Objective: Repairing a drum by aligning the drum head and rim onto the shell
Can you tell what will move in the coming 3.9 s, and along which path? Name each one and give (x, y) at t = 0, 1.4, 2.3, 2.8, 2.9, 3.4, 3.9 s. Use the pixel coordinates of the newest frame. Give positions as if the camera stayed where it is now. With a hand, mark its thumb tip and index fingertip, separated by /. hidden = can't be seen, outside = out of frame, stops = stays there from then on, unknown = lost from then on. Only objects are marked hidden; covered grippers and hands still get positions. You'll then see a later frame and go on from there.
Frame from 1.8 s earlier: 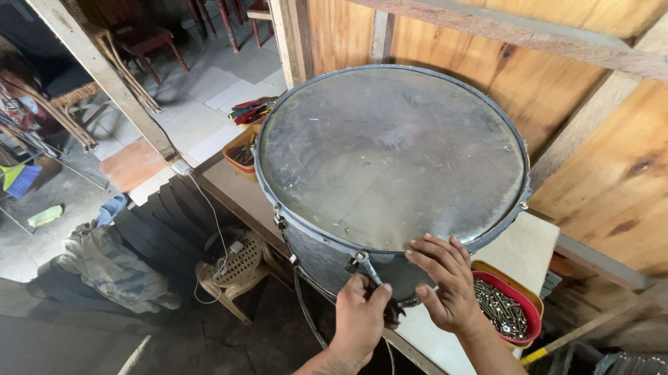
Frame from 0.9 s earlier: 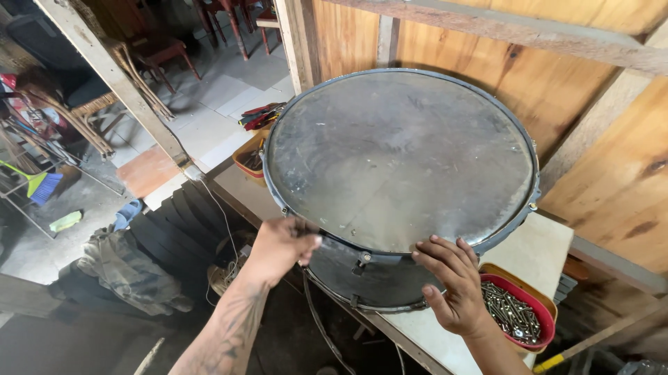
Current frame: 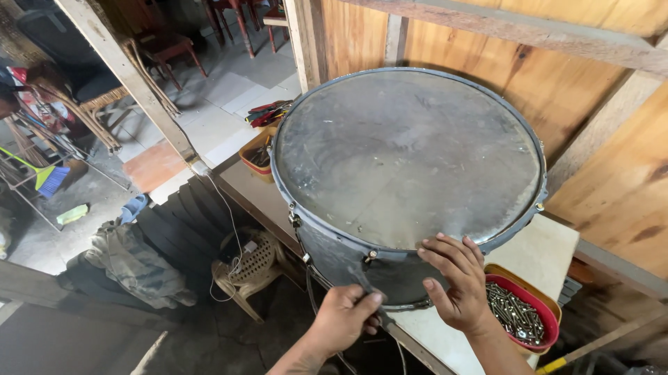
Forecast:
small metal wrench: (364, 283) (368, 280) (316, 249) (385, 280) (387, 280) (404, 271) (366, 280)
left hand: (378, 296)/(384, 303) (372, 305)/(371, 307) (337, 270)/(329, 247) (400, 294)/(398, 299) (406, 291)/(403, 300) (419, 266)/(423, 274) (372, 305)/(370, 309)

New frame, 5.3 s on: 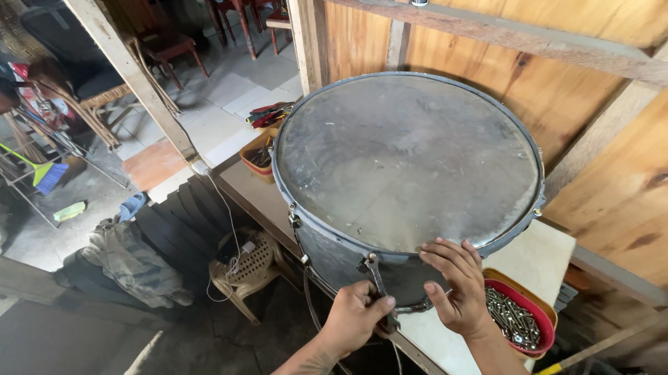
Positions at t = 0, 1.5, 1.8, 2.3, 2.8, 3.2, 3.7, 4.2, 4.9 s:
large gray drum: (408, 179) (408, 179) (408, 179) (408, 179) (408, 179) (418, 182) (425, 187) (428, 181) (417, 188)
small metal wrench: (380, 283) (386, 283) (317, 258) (334, 239) (270, 232) (282, 229) (263, 250) (265, 252) (238, 220)
left hand: (394, 299)/(390, 302) (403, 290)/(404, 303) (324, 266)/(323, 269) (328, 226)/(323, 221) (278, 227)/(284, 230) (297, 224)/(303, 225) (275, 243)/(272, 230) (277, 245)/(271, 229) (251, 223)/(243, 203)
right hand: (428, 281)/(419, 258) (431, 285)/(419, 260) (434, 284)/(420, 256) (424, 283)/(422, 258) (493, 250)/(503, 235) (462, 267)/(475, 255) (413, 289)/(430, 286) (420, 295)/(425, 290) (420, 290)/(426, 285)

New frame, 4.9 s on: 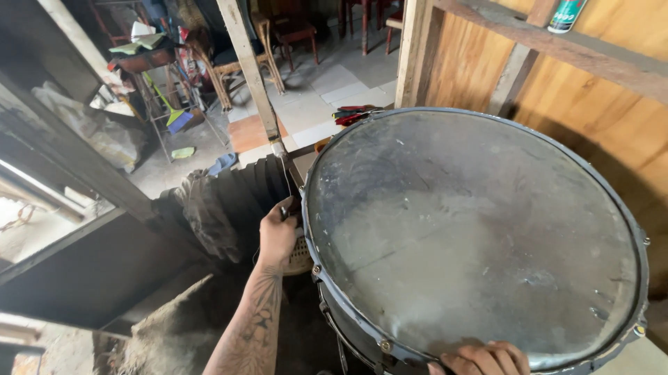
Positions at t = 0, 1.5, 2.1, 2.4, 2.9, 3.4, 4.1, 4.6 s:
large gray drum: (472, 245) (465, 223) (465, 234) stops
small metal wrench: (284, 213) (347, 286) (307, 247) (339, 291) (370, 297) (368, 294) (376, 296) (339, 248)
left hand: (293, 219)/(294, 198) (357, 318)/(363, 282) (297, 261)/(296, 260) (337, 311)/(345, 306) (375, 320)/(376, 322) (375, 312)/(375, 316) (381, 312)/(390, 308) (332, 237)/(327, 227)
right hand: (433, 358)/(444, 355) (660, 286)/outside (400, 279)/(415, 297) (403, 283)/(420, 307) (401, 289)/(416, 296) (401, 291)/(416, 295) (407, 292)/(418, 299) (401, 291)/(417, 298)

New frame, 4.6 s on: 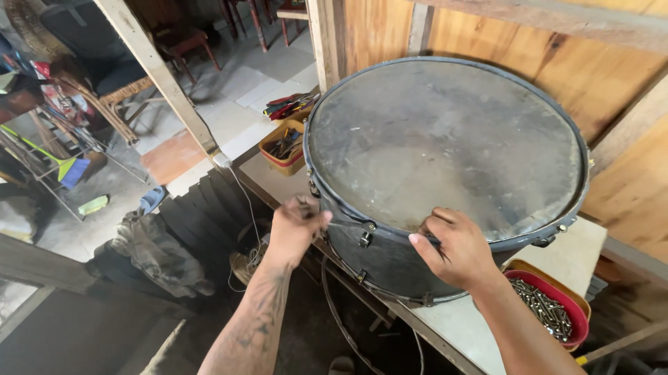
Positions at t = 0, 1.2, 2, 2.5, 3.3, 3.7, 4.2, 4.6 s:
small metal wrench: (339, 223) (364, 201) (392, 233) (336, 233) (375, 255) (389, 248) (390, 246) (381, 250)
left hand: (331, 215)/(321, 208) (370, 175)/(364, 153) (444, 259)/(448, 251) (314, 229)/(309, 228) (382, 259)/(384, 265) (400, 244)/(402, 247) (403, 242)/(403, 251) (390, 252)/(390, 259)
right hand: (413, 236)/(425, 238) (414, 237)/(429, 240) (462, 205)/(435, 223) (461, 205)/(436, 226) (450, 210)/(431, 230) stops

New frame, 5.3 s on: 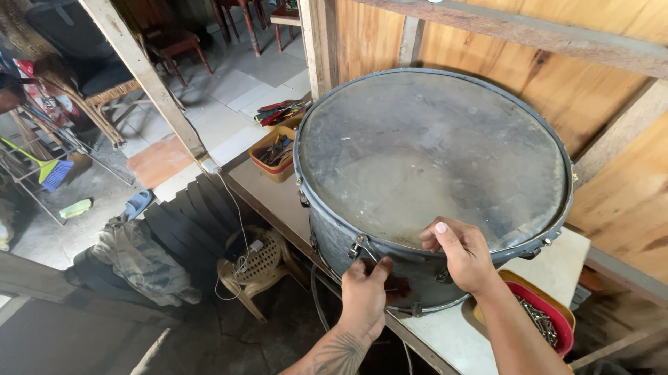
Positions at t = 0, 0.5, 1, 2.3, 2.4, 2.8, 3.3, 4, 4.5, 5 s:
small metal wrench: (375, 259) (380, 256) (371, 264) (319, 222) (327, 214) (302, 206) (357, 266) (364, 268) (358, 265) (357, 266)
left hand: (388, 257)/(386, 261) (392, 248)/(394, 257) (381, 265)/(383, 271) (321, 225)/(308, 210) (329, 205)/(313, 192) (282, 205)/(274, 207) (352, 281)/(347, 275) (369, 278)/(363, 279) (364, 283)/(361, 278) (359, 277)/(354, 281)

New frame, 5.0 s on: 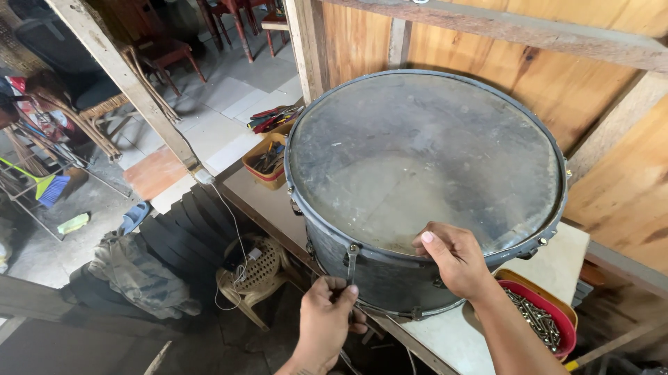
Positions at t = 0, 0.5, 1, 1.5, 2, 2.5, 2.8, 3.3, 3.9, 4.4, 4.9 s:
small metal wrench: (351, 274) (376, 268) (369, 272) (375, 267) (337, 279) (333, 224) (306, 209) (293, 225) (367, 270) (368, 268) (380, 266)
left hand: (354, 285)/(349, 289) (391, 267)/(393, 267) (385, 279)/(376, 285) (393, 262)/(392, 253) (335, 286)/(334, 284) (330, 208)/(316, 192) (322, 213)/(311, 201) (312, 235)/(304, 231) (380, 270)/(379, 289) (383, 267)/(378, 287) (388, 257)/(393, 253)
right hand: (426, 233)/(415, 252) (426, 233)/(416, 251) (426, 234)/(416, 254) (425, 232)/(416, 253) (424, 235)/(423, 257) (423, 234)/(422, 257) (422, 236)/(423, 258) (421, 238)/(424, 258) (418, 239)/(427, 257) (419, 239)/(427, 257) (420, 238)/(433, 257)

